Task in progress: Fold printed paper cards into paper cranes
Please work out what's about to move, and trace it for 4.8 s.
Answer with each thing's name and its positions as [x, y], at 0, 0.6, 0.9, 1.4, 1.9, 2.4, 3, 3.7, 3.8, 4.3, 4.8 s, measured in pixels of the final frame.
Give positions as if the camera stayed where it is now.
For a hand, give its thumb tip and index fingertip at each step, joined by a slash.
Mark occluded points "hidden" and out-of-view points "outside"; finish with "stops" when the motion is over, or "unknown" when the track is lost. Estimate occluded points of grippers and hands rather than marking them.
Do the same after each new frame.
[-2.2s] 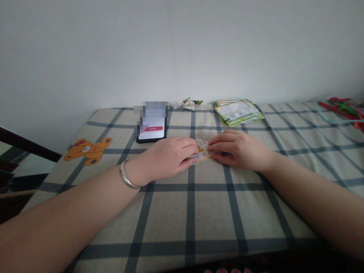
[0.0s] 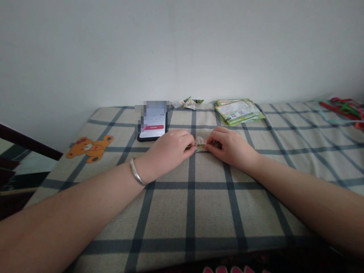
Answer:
left hand: [195, 148]/[191, 150] [193, 148]/[197, 146] [193, 150]/[198, 146] [196, 149]/[203, 151] [194, 152]/[201, 150] [195, 153]/[201, 149] [191, 151]/[194, 153] [187, 150]/[189, 156] [186, 150]/[189, 157] [186, 148]/[187, 156] [191, 150]/[198, 143]
right hand: [207, 146]/[210, 147] [209, 144]/[212, 147] [209, 144]/[213, 147] [209, 144]/[214, 147] [213, 149]/[205, 151] [211, 151]/[206, 152] [221, 149]/[214, 152] [229, 147]/[222, 151] [230, 146]/[222, 151] [225, 143]/[221, 140] [216, 149]/[215, 145]

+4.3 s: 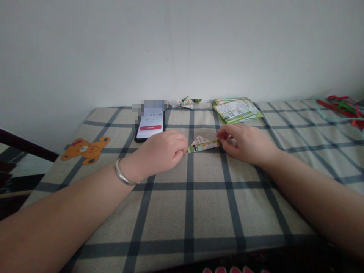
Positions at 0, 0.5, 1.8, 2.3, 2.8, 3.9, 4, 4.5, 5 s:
left hand: [183, 148]/[184, 156] [188, 150]/[195, 143] [192, 150]/[205, 141] [194, 150]/[198, 141] [194, 149]/[192, 149] [194, 144]/[194, 150] [194, 144]/[194, 150] [196, 147]/[195, 153] [198, 150]/[196, 152]
right hand: [223, 142]/[219, 139] [214, 149]/[212, 145] [210, 149]/[209, 149] [210, 147]/[209, 146] [209, 147]/[208, 147] [210, 146]/[206, 145] [210, 147]/[206, 144] [207, 149]/[205, 148] [207, 148]/[205, 149]

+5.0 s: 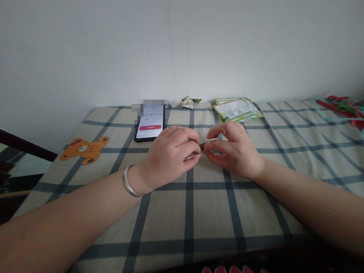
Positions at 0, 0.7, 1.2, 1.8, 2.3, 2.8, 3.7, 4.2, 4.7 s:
folded printed paper card: [201, 146] [201, 147] [202, 146] [201, 144] [199, 147] [199, 142] [200, 137] [199, 139] [198, 147]
left hand: [199, 152]/[197, 154] [199, 152]/[197, 154] [198, 149]/[198, 151] [194, 147]/[196, 147] [195, 148]/[197, 149] [191, 146]/[195, 144] [186, 145]/[189, 139] [191, 150]/[191, 148] [198, 154]/[199, 148]
right hand: [208, 149]/[206, 151] [207, 149]/[207, 150] [208, 148]/[210, 148] [210, 146]/[212, 148] [207, 148]/[203, 146] [211, 143]/[209, 144] [212, 140]/[214, 140] [208, 146]/[202, 142] [205, 152]/[200, 145]

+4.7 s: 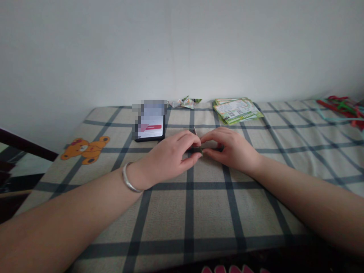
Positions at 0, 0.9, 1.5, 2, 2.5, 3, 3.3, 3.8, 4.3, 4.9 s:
folded printed paper card: [198, 146] [199, 138] [199, 144] [201, 144] [200, 141] [200, 141] [201, 141] [203, 141] stops
left hand: [198, 154]/[199, 148] [193, 149]/[202, 146] [192, 146]/[194, 141] [193, 148]/[194, 144] [192, 146]/[193, 142] [194, 146]/[194, 142] [195, 147]/[195, 145] [197, 149]/[197, 147] [198, 148]/[195, 147] [197, 148]/[194, 149]
right hand: [205, 151]/[200, 145] [210, 145]/[207, 143] [211, 146]/[207, 145] [209, 144]/[210, 142] [210, 144]/[207, 145] [209, 143]/[206, 143] [209, 143]/[207, 143] [208, 143]/[209, 145] [208, 143]/[208, 146] [210, 143]/[211, 145]

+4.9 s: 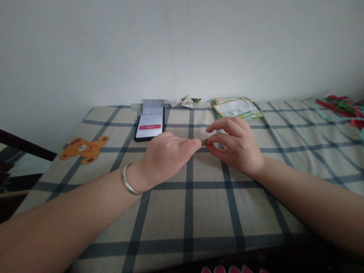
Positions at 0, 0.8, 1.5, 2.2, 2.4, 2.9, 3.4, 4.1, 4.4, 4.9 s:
folded printed paper card: [203, 143] [201, 144] [201, 145] [198, 140] [200, 138] [198, 146] stops
left hand: [196, 148]/[193, 149] [197, 149]/[194, 146] [198, 148]/[195, 145] [192, 144]/[187, 145] [191, 143]/[189, 144] [196, 149]/[194, 148] [193, 148]/[190, 151] [195, 148]/[193, 151] [196, 149]/[197, 150] [196, 149]/[196, 152]
right hand: [209, 143]/[211, 145] [208, 147]/[205, 148] [204, 147]/[206, 144] [210, 141]/[211, 142] [211, 139]/[212, 140] [205, 148]/[207, 149] [207, 142]/[206, 149] [208, 147]/[207, 149] [207, 149]/[206, 150] [208, 151]/[205, 151]

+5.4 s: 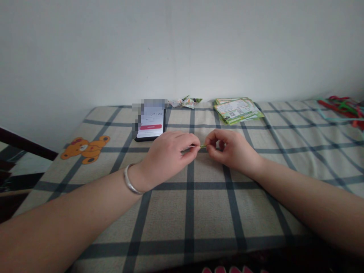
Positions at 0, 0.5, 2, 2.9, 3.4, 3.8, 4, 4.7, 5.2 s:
folded printed paper card: [200, 147] [198, 139] [199, 146] [200, 147] [199, 147] [199, 148] stops
left hand: [197, 147]/[198, 150] [191, 143]/[195, 135] [194, 144]/[193, 145] [197, 146]/[195, 148] [195, 146]/[194, 148] [196, 147]/[194, 150] [196, 147]/[194, 151] [198, 147]/[197, 152] [196, 149]/[197, 153]
right hand: [210, 149]/[207, 148] [214, 136]/[212, 136] [207, 149]/[202, 149] [206, 149]/[207, 149] [207, 147]/[207, 148] [206, 147]/[206, 150] [207, 149]/[205, 150] [207, 150]/[207, 151] [209, 151]/[207, 152]

